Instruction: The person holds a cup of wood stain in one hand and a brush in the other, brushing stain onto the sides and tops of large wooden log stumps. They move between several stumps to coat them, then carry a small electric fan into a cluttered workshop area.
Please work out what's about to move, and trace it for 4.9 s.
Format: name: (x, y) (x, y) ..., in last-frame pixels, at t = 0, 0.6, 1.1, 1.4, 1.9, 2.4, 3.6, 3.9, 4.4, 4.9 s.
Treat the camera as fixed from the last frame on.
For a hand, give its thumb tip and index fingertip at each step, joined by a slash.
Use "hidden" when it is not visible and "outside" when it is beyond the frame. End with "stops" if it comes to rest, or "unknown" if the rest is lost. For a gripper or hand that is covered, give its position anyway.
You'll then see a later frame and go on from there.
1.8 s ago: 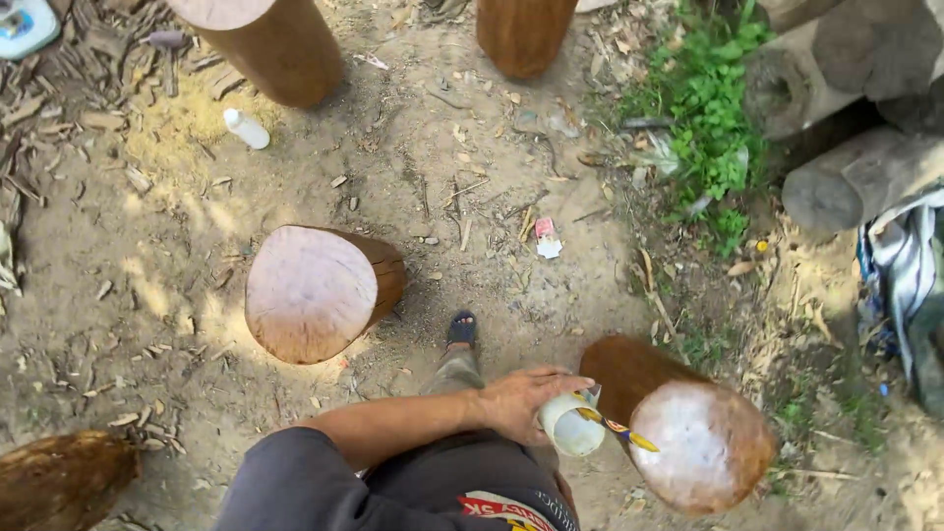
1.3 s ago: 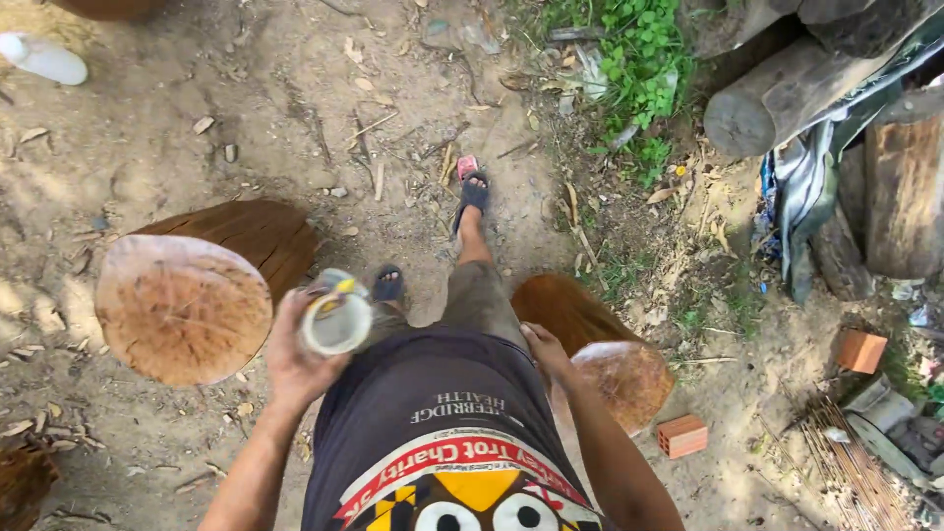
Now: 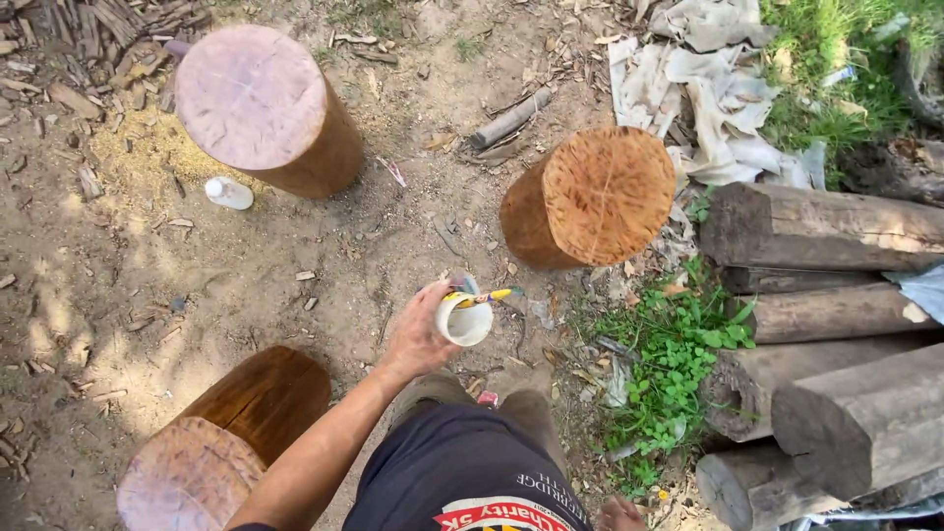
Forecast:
plastic cup with yellow-handled brush: (465, 317) (370, 252) (328, 113) (398, 56) (436, 108) (426, 265) outside outside outside outside
left hand: (465, 342)/(449, 283) (388, 272)/(341, 227) (344, 95)/(274, 105) (417, 86)/(357, 12) (461, 130)/(389, 91) (453, 269)/(383, 279) (41, 213)/outside outside outside outside
right hand: (608, 493)/(610, 488) (593, 322)/(594, 324) (615, 178)/(657, 173) (558, 216)/(591, 193) (600, 190)/(597, 179) (582, 179)/(581, 179) outside (222, 34)/(234, 48) (122, 65)/(150, 81) (143, 43)/(194, 62)

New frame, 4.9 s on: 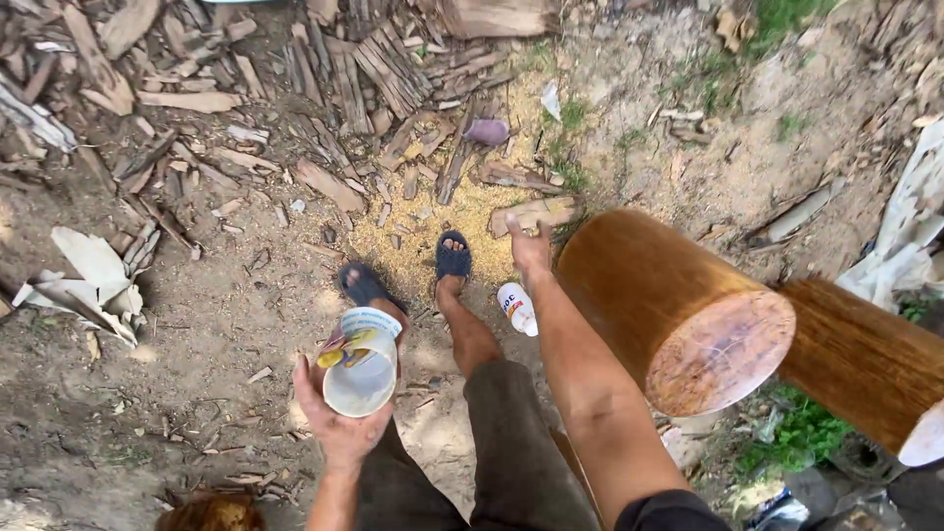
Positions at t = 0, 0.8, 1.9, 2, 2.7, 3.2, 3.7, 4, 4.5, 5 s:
plastic cup with yellow-handled brush: (360, 375) (419, 238) (453, 251) (450, 250) (309, 390) outside outside hidden hidden hidden
white plastic bottle: (518, 308) (518, 308) (521, 314) (518, 315) (377, 381) outside outside hidden hidden hidden
curled purple sandpaper piece: (488, 131) (486, 195) (454, 205) (450, 204) (283, 332) outside outside hidden hidden hidden
left hand: (397, 395)/(304, 362) (432, 252)/(389, 208) (453, 271)/(439, 214) (448, 267)/(437, 213) (316, 418)/(246, 327) outside outside unknown
right hand: (505, 217)/(541, 220) (491, 199)/(484, 185) (514, 320)/(540, 326) (509, 320)/(537, 325) (341, 456)/(325, 436) unknown

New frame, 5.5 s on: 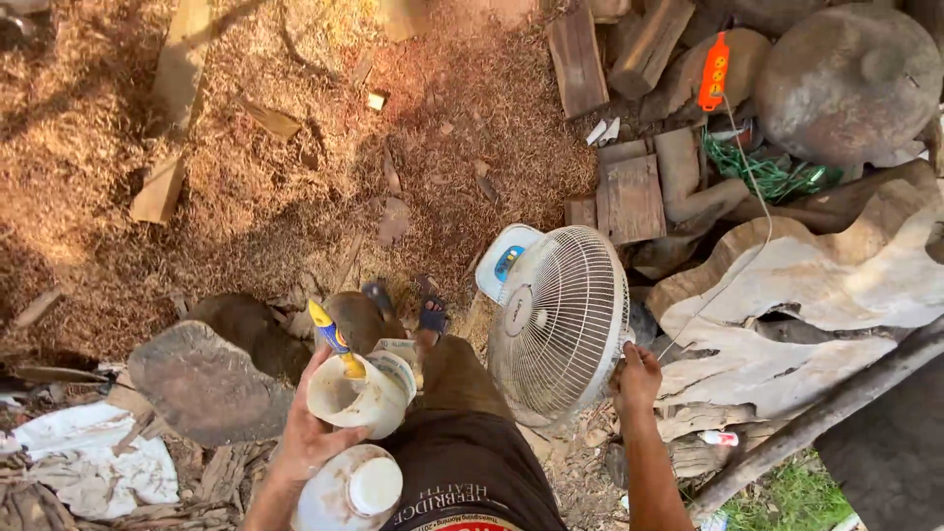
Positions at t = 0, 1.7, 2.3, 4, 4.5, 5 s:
plastic cup with yellow-handled brush: (354, 394) outside outside hidden hidden outside
white plastic bottle: (350, 491) outside outside hidden hidden outside
curled purple sandpaper piece: (395, 354) outside (669, 24) hidden hidden (684, 60)
white electric fan: (558, 319) (484, 292) (475, 306) (457, 297) stops
left hand: (366, 433)/(329, 346) outside outside unknown
right hand: (628, 345)/(630, 351) (507, 322)/(494, 334) (494, 354)/(487, 359) (701, 145)/(718, 156) (744, 123)/(731, 129) outside

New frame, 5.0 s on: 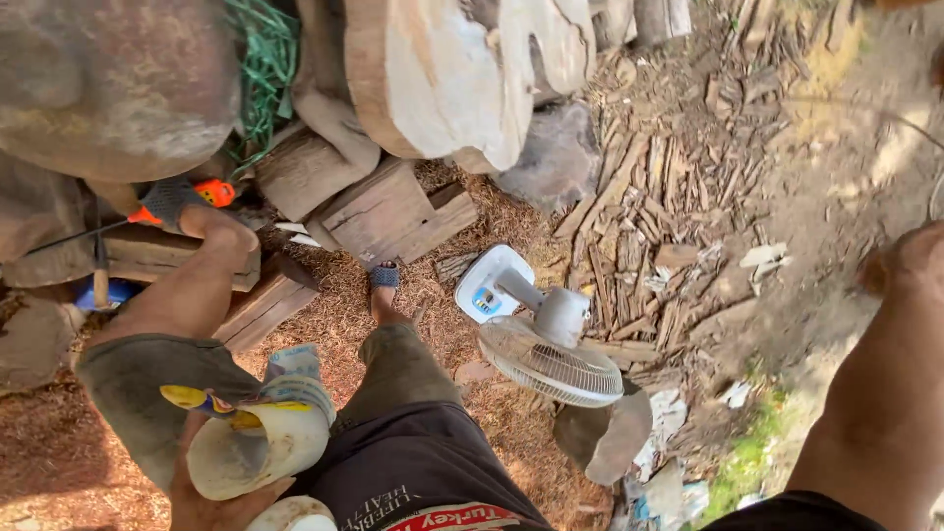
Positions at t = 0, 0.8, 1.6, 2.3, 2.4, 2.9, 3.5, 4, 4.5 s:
plastic cup with yellow-handled brush: (257, 447) (311, 499) outside outside outside outside outside outside outside
white plastic bottle: (295, 518) outside outside outside outside outside outside outside outside
curled purple sandpaper piece: (293, 364) (349, 426) outside outside outside outside outside outside outside
white electric fan: (543, 342) (536, 341) (478, 317) outside outside outside outside outside outside
left hand: outside/(311, 488) (346, 528)/(313, 431) outside outside outside outside outside outside outside
right hand: (887, 229)/(893, 238) (593, 368)/(584, 355) (510, 345)/(515, 332) outside outside outside outside outside unknown

